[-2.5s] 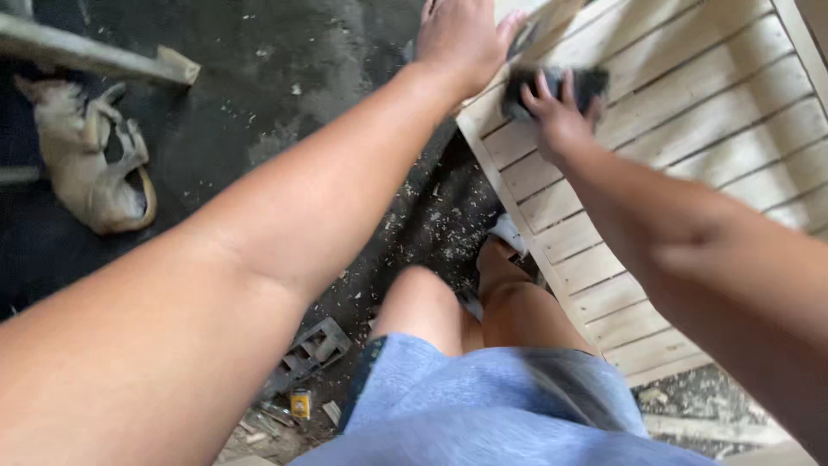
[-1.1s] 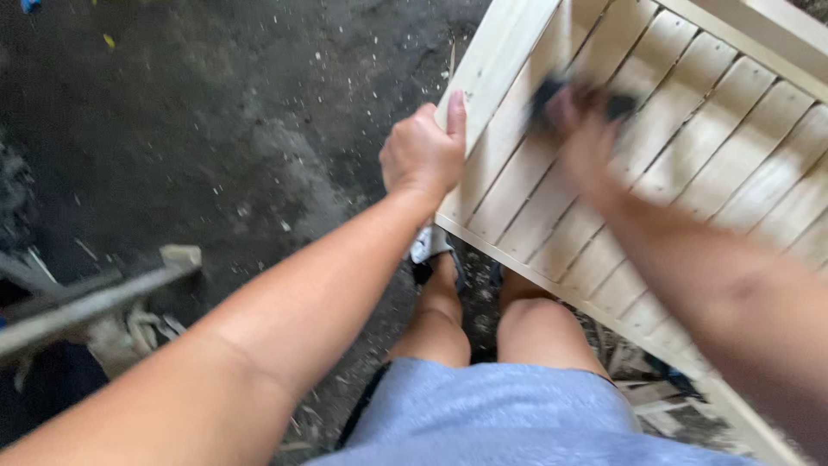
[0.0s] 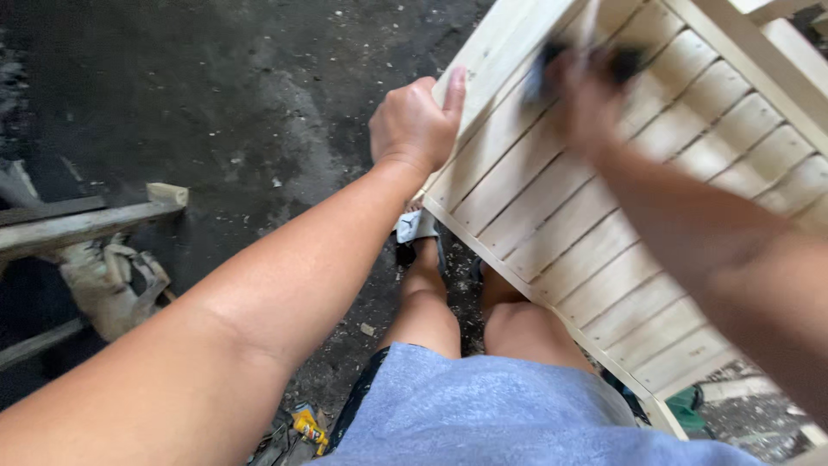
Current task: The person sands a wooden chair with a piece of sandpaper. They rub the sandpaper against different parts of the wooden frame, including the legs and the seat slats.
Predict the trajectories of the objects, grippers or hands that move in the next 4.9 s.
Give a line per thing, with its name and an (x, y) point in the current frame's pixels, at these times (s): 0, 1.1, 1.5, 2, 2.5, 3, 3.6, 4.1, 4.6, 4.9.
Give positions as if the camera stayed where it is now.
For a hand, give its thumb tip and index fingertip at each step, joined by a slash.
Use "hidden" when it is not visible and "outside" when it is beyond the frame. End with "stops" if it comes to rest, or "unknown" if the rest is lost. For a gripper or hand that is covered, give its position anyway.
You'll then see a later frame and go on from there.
dark rectangular sandpaper pad: (585, 69) (608, 52) (646, 28) (560, 142) (534, 210) (595, 204) (631, 211) (704, 64) (805, 157) (715, 67)
right hand: (578, 104)/(559, 66) (586, 73)/(593, 48) (600, 69)/(596, 58) (554, 156)/(544, 138) (530, 226)/(517, 197) (588, 213)/(584, 175) (614, 232)/(617, 186) (696, 99)/(714, 48) (640, 114)/(645, 78) (645, 94)/(649, 63)

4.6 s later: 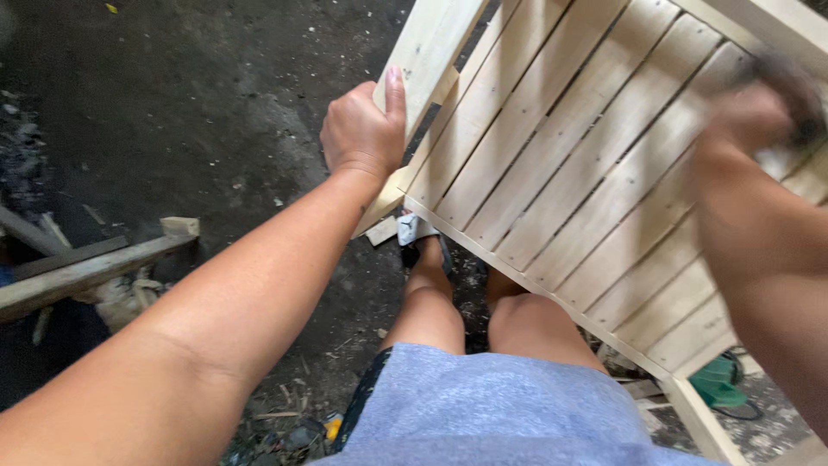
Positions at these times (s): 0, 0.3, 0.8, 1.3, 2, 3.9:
dark rectangular sandpaper pad: (780, 101) (672, 21) outside outside (792, 92) (777, 246)
right hand: (603, 82)/(602, 44) (605, 61)/(603, 28) (599, 16)/outside (652, 63)/(654, 51) (753, 129)/(752, 129) (755, 227)/(821, 218)

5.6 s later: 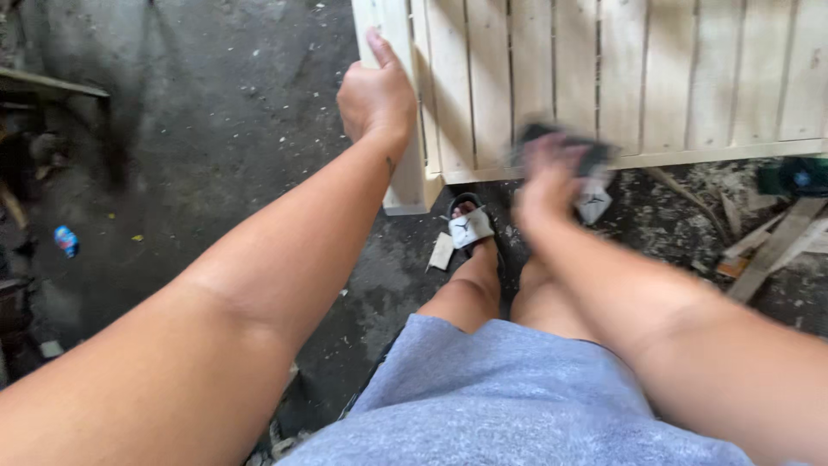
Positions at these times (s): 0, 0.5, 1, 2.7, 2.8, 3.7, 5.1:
dark rectangular sandpaper pad: (563, 151) (709, 156) (756, 152) (554, 164) (618, 160) (667, 152) (618, 177)
right hand: (542, 158)/(581, 137) (697, 154)/(738, 157) (714, 137)/(741, 133) (548, 180)/(564, 153) (615, 156)/(640, 152) (621, 146)/(660, 137) (675, 103)/(674, 113)

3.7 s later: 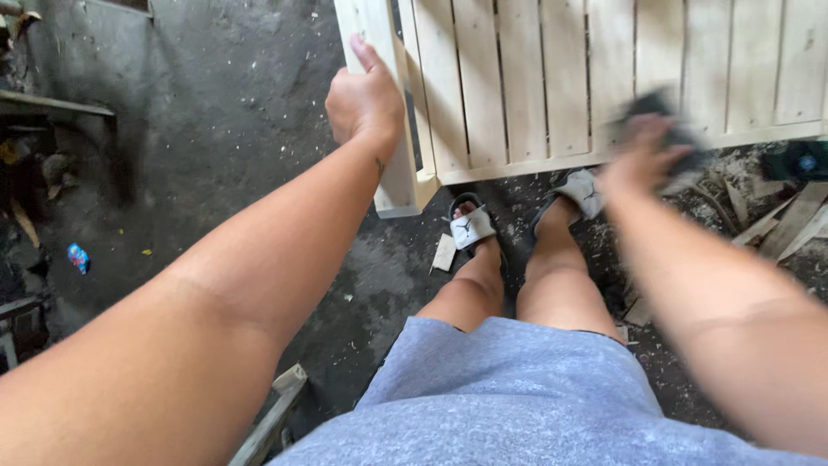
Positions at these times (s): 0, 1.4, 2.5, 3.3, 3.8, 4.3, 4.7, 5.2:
dark rectangular sandpaper pad: (657, 140) (610, 167) (722, 153) (683, 130) (475, 70) (457, 96) (462, 66) (464, 30)
right hand: (611, 136)/(650, 125) (663, 90)/(664, 100) (682, 104)/(659, 98) (629, 109)/(635, 100) (459, 106)/(438, 77) (448, 130)/(415, 116) (467, 100)/(431, 76) (462, 69)/(432, 43)

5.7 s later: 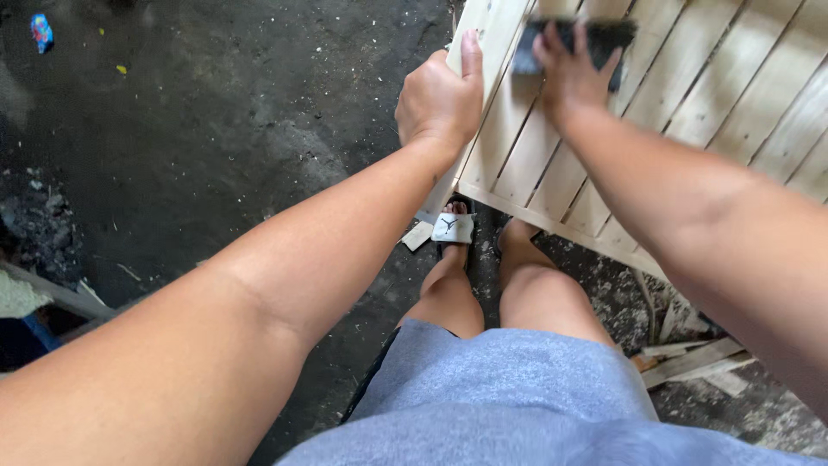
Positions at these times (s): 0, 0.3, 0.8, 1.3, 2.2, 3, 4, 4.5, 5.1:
dark rectangular sandpaper pad: (574, 50) (525, 154) (530, 138) (547, 93) (535, 56) outside (520, 210) (420, 170) (328, 172)
left hand: (474, 37)/(455, 62) (470, 38)/(452, 73) (474, 38)/(456, 75) (475, 41)/(458, 82) (471, 38)/(455, 82) (477, 38)/(459, 84) (468, 39)/(447, 68) (392, 136)/(408, 127) (323, 165)/(312, 130)
right hand: (552, 92)/(534, 50) (516, 174)/(492, 152) (532, 147)/(500, 119) (539, 123)/(517, 80) (550, 89)/(512, 89) outside (539, 209)/(526, 197) (461, 134)/(465, 124) outside/(511, 15)

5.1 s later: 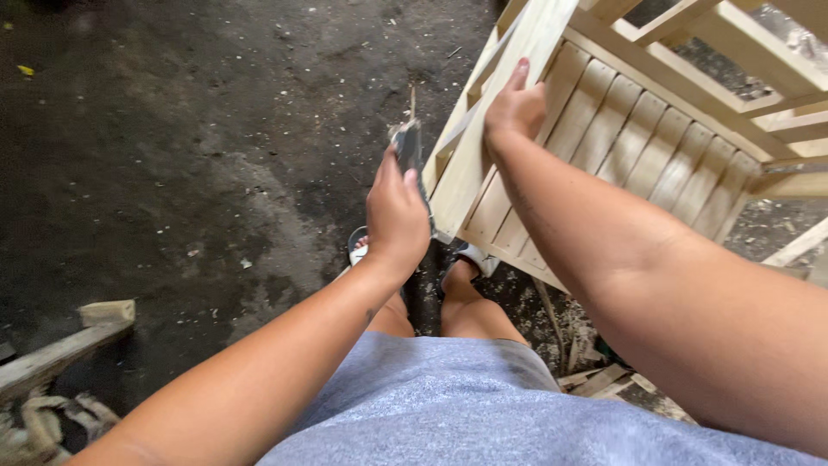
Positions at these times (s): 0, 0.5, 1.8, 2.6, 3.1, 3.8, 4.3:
dark rectangular sandpaper pad: (410, 175) (441, 173) (442, 161) (434, 179) (416, 212) (425, 210) (442, 253)
left hand: (411, 168)/(402, 140) (445, 188)/(449, 147) (437, 187)/(446, 152) (427, 206)/(439, 166) (416, 220)/(418, 212) (414, 234)/(419, 235) (416, 231)/(427, 239)

